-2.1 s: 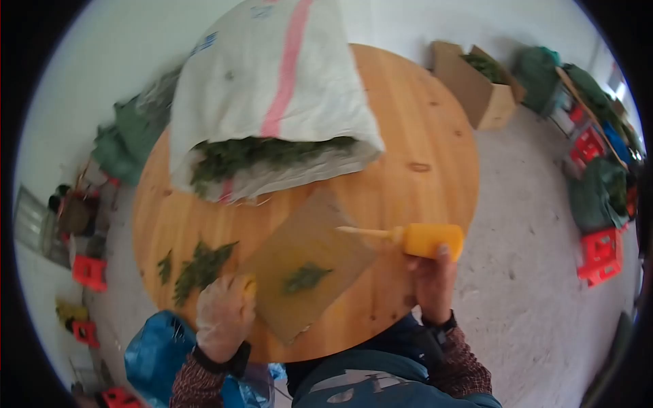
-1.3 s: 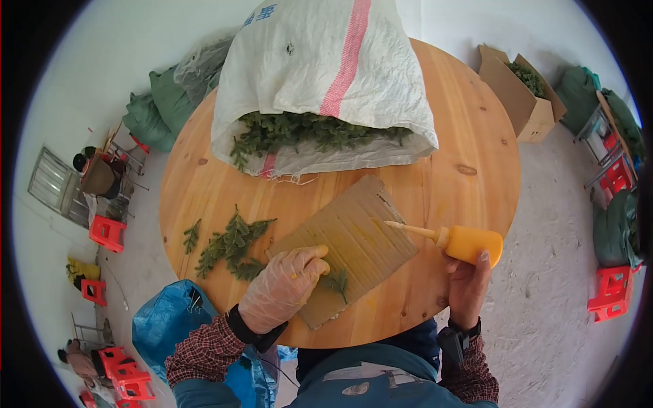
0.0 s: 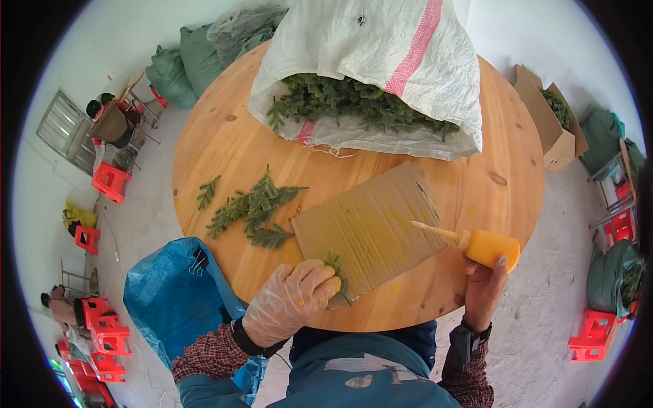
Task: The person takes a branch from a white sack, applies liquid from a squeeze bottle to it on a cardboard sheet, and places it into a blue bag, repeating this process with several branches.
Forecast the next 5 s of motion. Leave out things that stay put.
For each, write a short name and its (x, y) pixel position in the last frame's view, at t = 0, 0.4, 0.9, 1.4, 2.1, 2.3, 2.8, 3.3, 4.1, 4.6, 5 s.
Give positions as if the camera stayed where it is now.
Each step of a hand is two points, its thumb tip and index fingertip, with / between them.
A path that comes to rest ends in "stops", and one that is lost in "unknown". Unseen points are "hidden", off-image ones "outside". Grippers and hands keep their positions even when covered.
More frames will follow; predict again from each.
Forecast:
yellow squeeze bottle: (490, 250) (480, 263) (459, 292) (434, 320) (404, 339) (408, 343) (431, 348) (454, 337) (485, 218) (488, 218) (481, 223)
bunch of green branches: (255, 204) (255, 204) (255, 204) (255, 204) (255, 204) (255, 204) (255, 204) (255, 204) (273, 207) (286, 205) (203, 201)
left hand: (321, 299)/(336, 279) (325, 308)/(330, 294) (329, 289)/(324, 257) (337, 286)/(321, 250) (340, 287)/(322, 251) (340, 287)/(322, 251) (338, 287)/(322, 250) (339, 288)/(322, 251) (272, 229)/(246, 188) (264, 216)/(260, 193) (190, 214)/(191, 199)
right hand: (504, 258)/(490, 240) (496, 274)/(481, 252) (470, 311)/(465, 270) (416, 346)/(452, 296) (372, 364)/(422, 323) (378, 366)/(425, 328) (397, 368)/(448, 332) (439, 359)/(472, 320) (496, 229)/(480, 215) (495, 224)/(466, 214) (458, 245)/(428, 242)

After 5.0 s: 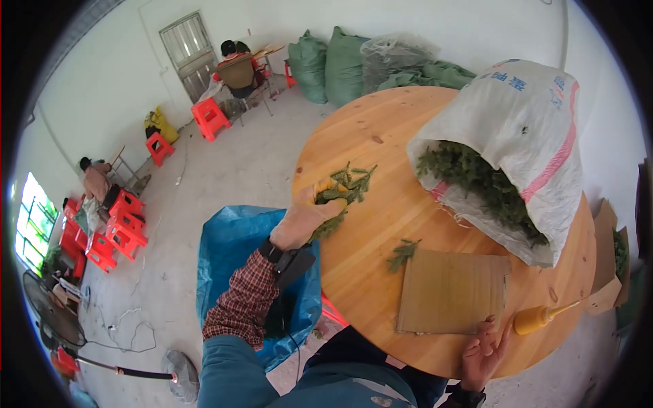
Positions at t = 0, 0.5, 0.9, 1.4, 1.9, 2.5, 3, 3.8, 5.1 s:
bunch of green branches: (341, 196) (268, 277) hidden hidden hidden hidden hidden hidden hidden
left hand: (345, 202)/(348, 191) (274, 290)/(268, 275) (275, 276)/(265, 258) (296, 264)/(287, 248) (321, 272)/(319, 254) (346, 284)/(352, 264) (354, 286)/(359, 266) (348, 275)/(351, 256) (367, 261)/(362, 246)
right hand: (511, 328)/(495, 317) (430, 328)/(416, 322) (288, 350)/(282, 334) (272, 350)/(266, 336) (286, 348)/(287, 335) (289, 343)/(281, 330) (297, 347)/(295, 341) (311, 356)/(311, 350) (322, 355)/(315, 340)

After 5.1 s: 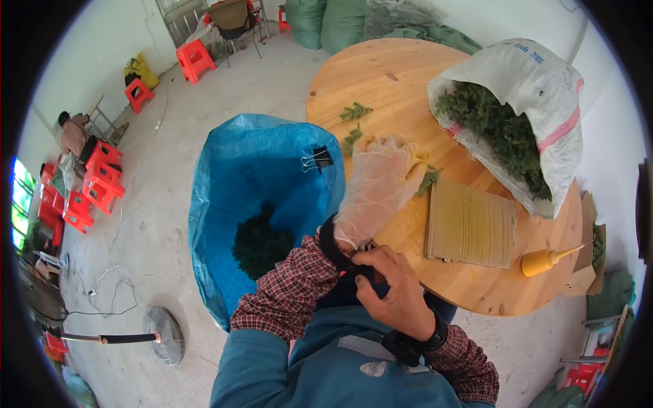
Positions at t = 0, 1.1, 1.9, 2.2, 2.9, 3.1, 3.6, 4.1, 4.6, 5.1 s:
left hand: (420, 169)/(414, 154) (475, 345)/(488, 333) (461, 352)/(463, 348) (456, 378)/(456, 371) (443, 407)/(442, 401) (442, 407)/(439, 404) (457, 404)/(455, 398) (471, 407)/(467, 400) (472, 398)/(468, 400) (443, 170)/(459, 189)
right hand: (365, 279)/(359, 260) (375, 310)/(388, 262) (399, 290)/(399, 278) (399, 310)/(398, 301) (396, 301)/(386, 289) (393, 304)/(380, 285) (395, 325)/(373, 304) (403, 314)/(380, 294) (410, 317)/(397, 292) (428, 278)/(430, 257)

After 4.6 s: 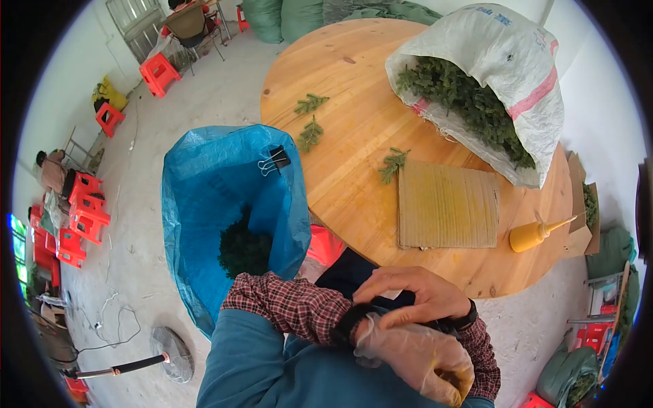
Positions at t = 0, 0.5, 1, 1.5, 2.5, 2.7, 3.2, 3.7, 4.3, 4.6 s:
yellow squeeze bottle: (527, 237) (527, 237) (527, 237) (527, 237) (527, 237) (527, 237) (527, 237) (526, 238) (525, 238) (530, 254)
left hand: (454, 404)/(453, 402) (389, 162)/(414, 179) (416, 155)/(441, 176) (439, 170)/(445, 142) (452, 173)/(485, 172) (438, 149)/(457, 131) (429, 144)/(433, 128) (409, 171)/(412, 155) (385, 142)/(384, 128) (396, 170)/(387, 157)
right hand: (381, 321)/(363, 296) (399, 275)/(400, 251) (358, 294)/(358, 244) (366, 285)/(366, 244) (361, 243)/(369, 214) (396, 260)/(402, 226) (530, 277)/(541, 270) (515, 254)/(533, 241) (517, 247)/(534, 236) (519, 260)/(535, 247)

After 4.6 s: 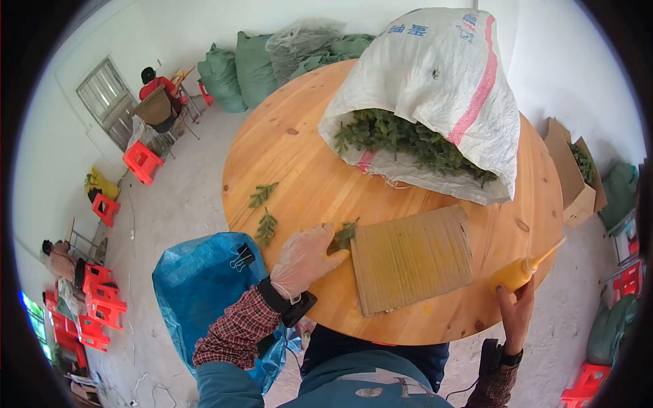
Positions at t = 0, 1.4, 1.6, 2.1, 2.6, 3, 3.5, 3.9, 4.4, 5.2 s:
yellow squeeze bottle: (512, 276) (502, 295) (505, 296) (492, 306) (475, 309) (467, 305) (469, 310) (464, 306) (469, 313) (474, 322)
small green sprig: (345, 236) (403, 274) (402, 274) (404, 269) stops
left hand: (339, 249)/(330, 238) (369, 283)/(387, 262) (375, 297)/(393, 278) (368, 283)/(383, 261) (377, 290)/(390, 272) stops
right hand: (501, 288)/(519, 265) (518, 310)/(514, 284) (524, 315)/(516, 286) (499, 332)/(508, 298) (463, 343)/(498, 304) (451, 339)/(492, 300) (455, 343)/(494, 306) (446, 340)/(489, 303) (450, 346)/(495, 309) (462, 354)/(501, 318)

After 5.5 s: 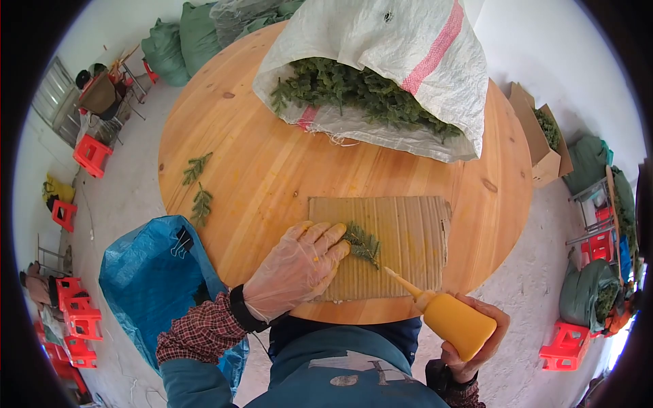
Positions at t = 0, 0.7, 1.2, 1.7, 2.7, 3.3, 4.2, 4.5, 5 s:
yellow squeeze bottle: (457, 324) (482, 280) (468, 268) (464, 265) (465, 264) (469, 264) (468, 266) (466, 265) (469, 255)
small green sprig: (362, 244) (360, 259) (198, 170) (241, 170) hidden hidden hidden hidden hidden
small green sprig: (196, 168) (196, 168) (196, 168) (213, 159) hidden hidden hidden hidden hidden
small green sprig: (201, 205) (201, 205) (201, 205) (228, 204) hidden hidden hidden hidden hidden
large clump of green branches: hidden hidden hidden hidden hidden hidden (361, 124) (339, 130) (339, 130)
left hand: (331, 267)/(344, 246) (346, 257)/(357, 229) (205, 196)/(193, 156) (234, 191)/(238, 164) (179, 249)/(177, 231) (346, 78)/(334, 53) (354, 140)/(353, 122) (271, 141)/(267, 125) (297, 209)/(280, 203)
right hand: (445, 348)/(482, 301) (496, 301)/(486, 269) (481, 282)/(467, 261) (477, 278)/(463, 258) (480, 276)/(465, 255) (483, 278)/(469, 255) (479, 279)/(466, 258) (480, 273)/(463, 256) (485, 264)/(468, 249)

